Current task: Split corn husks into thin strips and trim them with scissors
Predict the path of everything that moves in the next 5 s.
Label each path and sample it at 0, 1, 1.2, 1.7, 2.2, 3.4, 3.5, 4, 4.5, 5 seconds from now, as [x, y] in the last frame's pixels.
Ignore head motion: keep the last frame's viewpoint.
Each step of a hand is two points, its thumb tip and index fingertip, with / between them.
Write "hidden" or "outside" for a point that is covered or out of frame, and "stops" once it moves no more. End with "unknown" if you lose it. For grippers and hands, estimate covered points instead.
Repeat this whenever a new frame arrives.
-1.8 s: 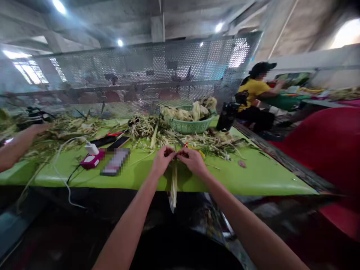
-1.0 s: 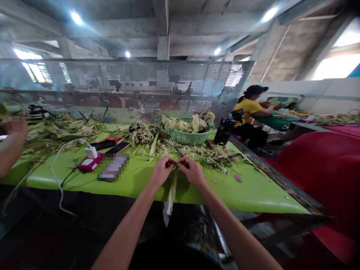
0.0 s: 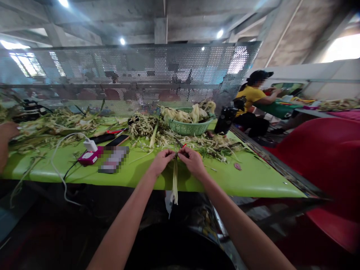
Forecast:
pale green corn husk bundle: [175, 177] [175, 173] [173, 170] [175, 174] [176, 177] [170, 172] [170, 172] [168, 170] [164, 165] [165, 167]
left hand: [177, 154]/[175, 155] [170, 148]/[168, 149] [167, 146]/[164, 148] [170, 148]/[167, 149] [171, 148]/[168, 148] [174, 154]/[171, 153] [174, 154]/[171, 153] [175, 152]/[171, 154] [169, 148]/[167, 151] [169, 148]/[168, 151]
right hand: [179, 154]/[179, 155] [179, 153]/[181, 156] [179, 153]/[183, 158] [183, 149]/[185, 153] [175, 153]/[176, 155] [178, 152]/[177, 153] [176, 153]/[176, 153] [177, 154]/[177, 155] [198, 150]/[199, 152] [222, 153]/[223, 155]

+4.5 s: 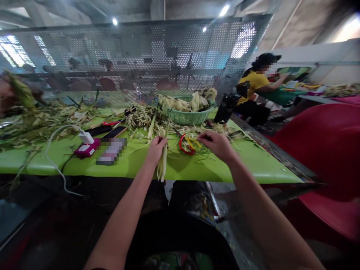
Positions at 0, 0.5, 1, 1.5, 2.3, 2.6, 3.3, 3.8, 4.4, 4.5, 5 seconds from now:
scissors with red and yellow handles: [185, 141] [185, 141] [185, 140] [189, 137] [214, 112] [210, 116] [182, 164] [178, 156] [184, 150] [189, 144] [200, 147]
right hand: [198, 140]/[198, 141] [222, 142]/[224, 144] [189, 145]/[186, 136] [192, 142]/[189, 136] [211, 115]/[213, 110] [212, 115]/[205, 112] [187, 155]/[177, 164] [180, 147]/[172, 156] [183, 145]/[178, 151] [182, 145]/[184, 146] [179, 134]/[177, 134]

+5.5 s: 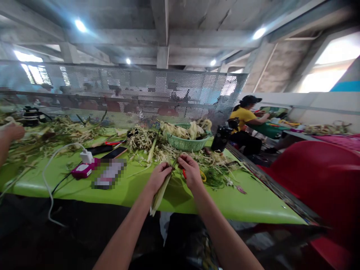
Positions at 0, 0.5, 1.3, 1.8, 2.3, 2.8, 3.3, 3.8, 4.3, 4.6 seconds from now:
pale green corn husk bundle: [162, 187] [161, 189] [160, 190] [158, 189] [159, 189] [161, 189] [164, 194] [168, 192] stops
left hand: [173, 167]/[173, 170] [172, 165]/[171, 167] [172, 166]/[171, 166] [168, 164]/[169, 164] [169, 164]/[168, 165] [167, 162]/[167, 164] [170, 164]/[168, 166] [167, 162]/[166, 164] [167, 162]/[165, 166] [165, 162]/[163, 163]
right hand: [179, 158]/[179, 158] [178, 160]/[180, 162] [176, 162]/[178, 163] [175, 164]/[177, 164] [175, 163]/[177, 165] [175, 163]/[178, 165] [173, 163]/[176, 164] [174, 162]/[176, 166] [169, 165]/[171, 167] [171, 165]/[173, 166]

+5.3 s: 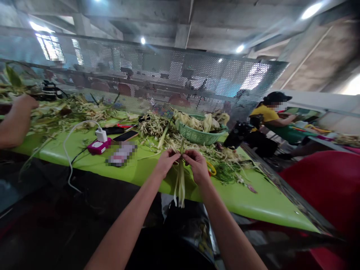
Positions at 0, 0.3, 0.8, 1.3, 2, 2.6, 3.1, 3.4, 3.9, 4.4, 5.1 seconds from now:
pale green corn husk bundle: [181, 179] [178, 179] [179, 179] [179, 176] [177, 176] [176, 176] [178, 172] [184, 164] [198, 160] [177, 134] [182, 138]
left hand: [181, 155]/[180, 155] [182, 155]/[180, 155] [182, 155]/[180, 155] [181, 154]/[179, 154] [182, 154]/[180, 153] [182, 155]/[182, 153] [178, 150]/[173, 149] [172, 148]/[166, 145] [181, 154]/[183, 154] [177, 149]/[179, 152] [176, 150]/[178, 153]
right hand: [183, 155]/[185, 155] [184, 154]/[187, 156] [183, 154]/[186, 157] [187, 152]/[190, 156] [186, 152]/[188, 157] [185, 153]/[187, 155] [180, 156]/[182, 155] [180, 157]/[180, 156] [197, 153]/[191, 150] [192, 167]/[187, 160] [191, 146]/[192, 147]

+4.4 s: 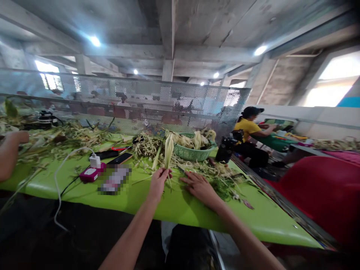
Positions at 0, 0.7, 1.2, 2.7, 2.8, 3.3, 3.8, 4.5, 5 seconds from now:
pale green corn husk bundle: [168, 155] [173, 159] [170, 160] [180, 171] [179, 171] [172, 174] stops
left hand: [170, 170]/[172, 172] [168, 171]/[171, 174] [164, 170]/[166, 171] [177, 180]/[178, 183] [176, 180]/[177, 181] [168, 173]/[170, 172] [171, 174]/[172, 171] [173, 175]/[171, 172] [172, 176]/[168, 172]
right hand: [186, 187]/[181, 180] [181, 166]/[183, 167] [171, 182]/[172, 183] [179, 174]/[177, 166] [178, 175]/[175, 166] [179, 173]/[179, 175] [182, 170]/[182, 173] [180, 174]/[180, 174] [171, 189]/[169, 189]

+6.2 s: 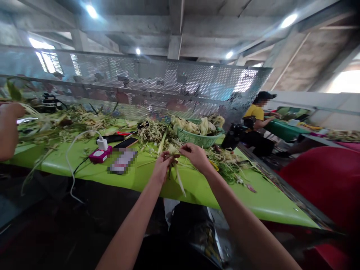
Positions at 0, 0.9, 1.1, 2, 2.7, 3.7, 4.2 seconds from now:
right hand: [180, 150]/[180, 152] [176, 148]/[172, 147] [170, 155]/[165, 149] [180, 155]/[178, 154] [181, 153]/[183, 155] unknown

